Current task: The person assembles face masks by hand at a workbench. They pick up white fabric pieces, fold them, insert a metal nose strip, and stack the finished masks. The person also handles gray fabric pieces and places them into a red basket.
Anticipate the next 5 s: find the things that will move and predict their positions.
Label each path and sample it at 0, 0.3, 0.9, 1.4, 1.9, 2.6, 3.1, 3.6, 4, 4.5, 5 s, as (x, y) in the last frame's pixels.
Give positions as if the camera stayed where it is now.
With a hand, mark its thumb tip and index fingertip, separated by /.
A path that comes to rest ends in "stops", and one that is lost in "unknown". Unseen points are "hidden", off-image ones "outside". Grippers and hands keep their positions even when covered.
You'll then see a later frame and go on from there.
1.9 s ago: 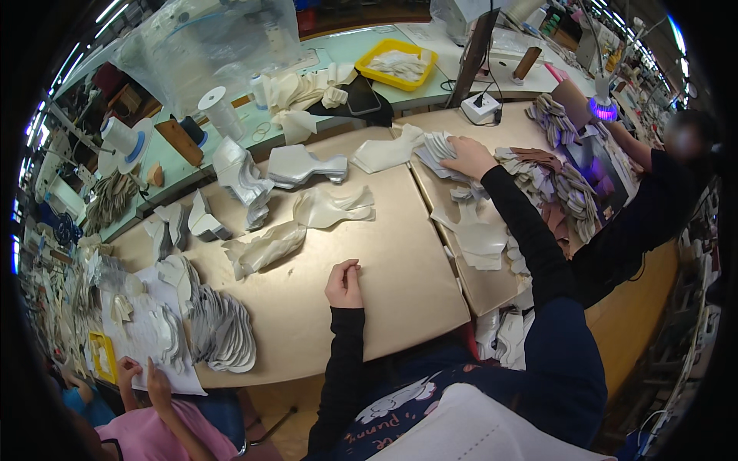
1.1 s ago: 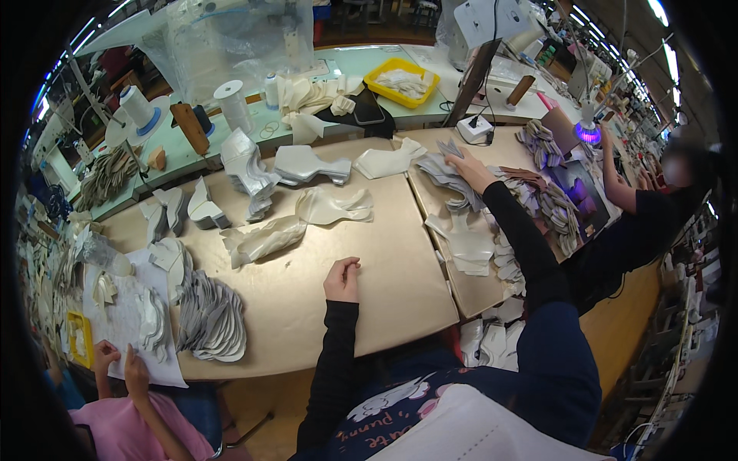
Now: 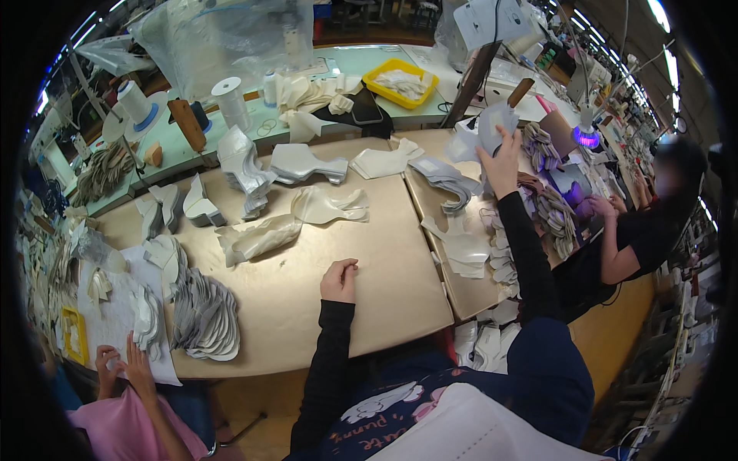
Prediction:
bunch of white-and-gray fabric pieces: (487, 130) (468, 138) (558, 158) (446, 144) (419, 198) (307, 293) stops
white-and-gray fabric piece with slot: hidden hidden hidden hidden (415, 196) (297, 299) (315, 306) (377, 296) stops
small white printed label: hidden hidden hidden hidden (414, 193) (300, 294) (321, 299) (383, 288) stops
left hand: (349, 267)/(352, 262) (384, 244)/(375, 224) (405, 160)/(396, 154) (442, 177)/(426, 156) (423, 207)/(408, 190) (293, 305)/(278, 266) (309, 305)/(295, 296) (370, 319)/(375, 302) (373, 323)/(380, 300) (374, 322)/(378, 299) (372, 314)/(356, 291)
right hand: (478, 151)/(499, 126) (472, 154)/(493, 126) (563, 163)/(582, 157) (460, 175)/(450, 146) (503, 156)/(496, 136) (497, 160)/(486, 140) (415, 287)/(402, 280) (413, 306)/(402, 293) (404, 308)/(393, 296) stops

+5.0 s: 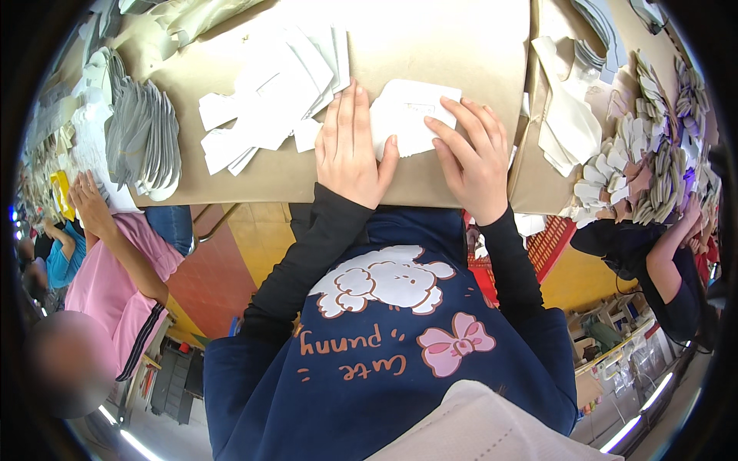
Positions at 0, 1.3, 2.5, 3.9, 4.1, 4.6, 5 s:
white-and-gray fabric piece with slot: (404, 118) (456, 191) (428, 196) (418, 174) (416, 172) (429, 179) (426, 168)
small white printed label: (420, 109) (457, 153) (434, 159) (421, 149) (417, 150) (436, 145) (430, 143)
left hand: (387, 137)/(373, 96) (432, 193)/(429, 180) (405, 197)/(422, 182) (404, 190)/(407, 184) (400, 190)/(392, 193) (405, 177)/(417, 167) (399, 190)/(411, 167)
right hand: (441, 140)/(432, 122) (478, 198)/(450, 203) (431, 204)/(435, 211) (419, 192)/(426, 195) (413, 192)/(429, 197) (429, 192)/(425, 187) (419, 189)/(430, 190)

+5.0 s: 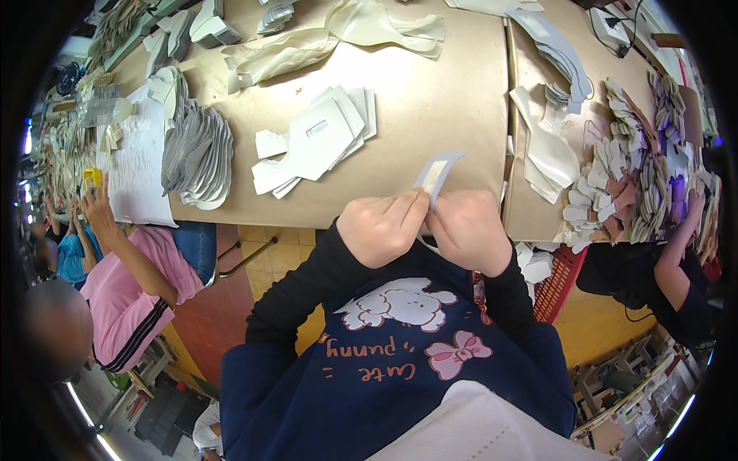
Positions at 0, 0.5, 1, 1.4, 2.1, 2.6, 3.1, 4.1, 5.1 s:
white-and-gray fabric piece with slot: (431, 196) (429, 199) (431, 202) (433, 197) (435, 199) (428, 215) (427, 213) (471, 161) (471, 161)
small white printed label: (434, 176) (431, 182) (437, 180) (439, 183) (440, 178) (420, 192) (429, 183) (403, 183) (432, 180)
left hand: (411, 213)/(419, 193) (416, 215)/(420, 199) (416, 207)/(424, 198) (419, 209)/(426, 199) (420, 204)/(428, 192) (411, 191)/(414, 185) (419, 191)/(423, 180) (373, 179)/(384, 172) (398, 172)/(408, 169)
right hand: (427, 214)/(436, 216) (426, 220)/(435, 222) (431, 217)/(432, 216) (431, 218)/(438, 220) (432, 212)/(438, 216) (433, 217)/(435, 225) (435, 214)/(432, 225) (493, 178)/(493, 181) (442, 179)/(442, 184)

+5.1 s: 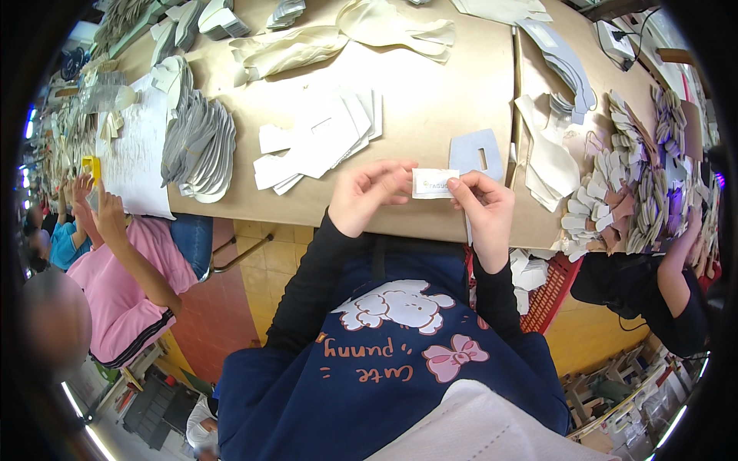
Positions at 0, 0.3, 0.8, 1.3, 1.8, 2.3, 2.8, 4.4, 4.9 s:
small white printed label: (435, 183) (425, 170) (424, 190) (426, 192) (438, 179) (420, 194) (416, 240) (444, 228) (435, 217)
left hand: (402, 173)/(412, 171) (406, 181)/(412, 171) (404, 194)/(409, 185) (408, 196)/(413, 187) (430, 200)/(431, 191) (415, 199)/(416, 192) (419, 238)/(421, 227) (440, 231)/(445, 223) (437, 218)/(439, 212)
right hand: (445, 182)/(445, 187) (437, 188)/(448, 175) (436, 191)/(437, 183) (434, 205)/(438, 193) (443, 193)/(441, 182) (435, 200)/(443, 192) (434, 236)/(436, 231) (457, 234)/(463, 232) (454, 222)/(459, 220)

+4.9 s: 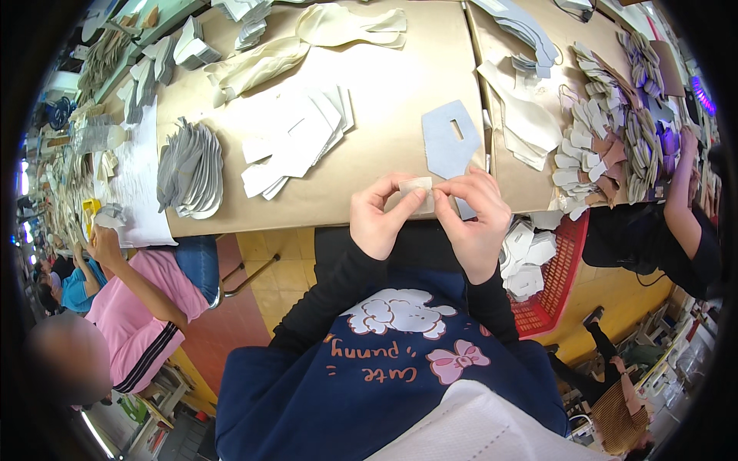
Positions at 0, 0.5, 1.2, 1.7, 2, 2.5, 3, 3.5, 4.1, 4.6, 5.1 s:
small white printed label: (417, 192) (427, 180) (429, 181) (430, 183) (438, 192) (424, 195) (432, 197) (397, 198) (432, 196) (439, 191) (428, 198)
left hand: (420, 193)/(422, 188) (428, 185)/(428, 179) (427, 185)/(429, 179) (426, 190)/(428, 184) (435, 196)/(438, 188) (421, 193)/(423, 188) (432, 198)/(433, 193) (395, 191)/(410, 190) (431, 198)/(433, 186) stops
right hand: (437, 193)/(441, 189) (443, 184)/(448, 180) (494, 162)/(497, 157) (441, 188)/(442, 179) (451, 189)/(454, 186) (464, 196)/(463, 182) (452, 195)/(456, 193) (496, 174)/(495, 165) (447, 197)/(451, 185) (447, 194)/(451, 191) (443, 196)/(445, 196)

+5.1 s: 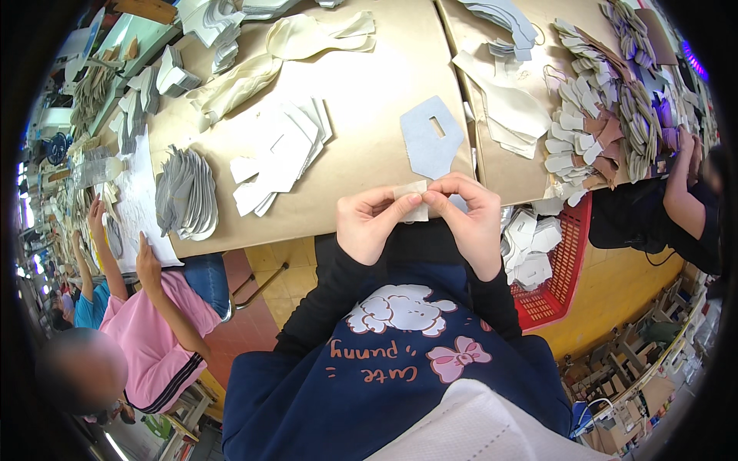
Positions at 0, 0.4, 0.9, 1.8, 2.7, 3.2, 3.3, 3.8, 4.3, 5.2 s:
white-and-gray fabric piece with slot: (431, 138) (431, 138) (431, 138) (431, 138) (431, 138) (431, 138) (431, 138) (431, 138) (429, 140) (454, 132)
small white printed label: (412, 201) (410, 205) (376, 182) (409, 186) (398, 196) (393, 193) (393, 191) (388, 182) (379, 180) (383, 175)
left hand: (413, 200)/(417, 191) (409, 201)/(417, 196) (379, 186)/(390, 172) (393, 199)/(386, 169) (388, 199)/(375, 163) (382, 189)/(354, 173) (383, 189)/(356, 172) (388, 183)/(373, 173) (382, 215)/(380, 186) (408, 225)/(387, 181)
right hand: (427, 197)/(429, 197) (427, 195)/(421, 195) (428, 198)/(413, 187) (438, 187)/(443, 167) (406, 190)/(413, 161) (406, 191)/(425, 177) (405, 189)/(424, 176) (424, 182)/(437, 174) (439, 170)/(461, 138) (472, 155)/(486, 127)

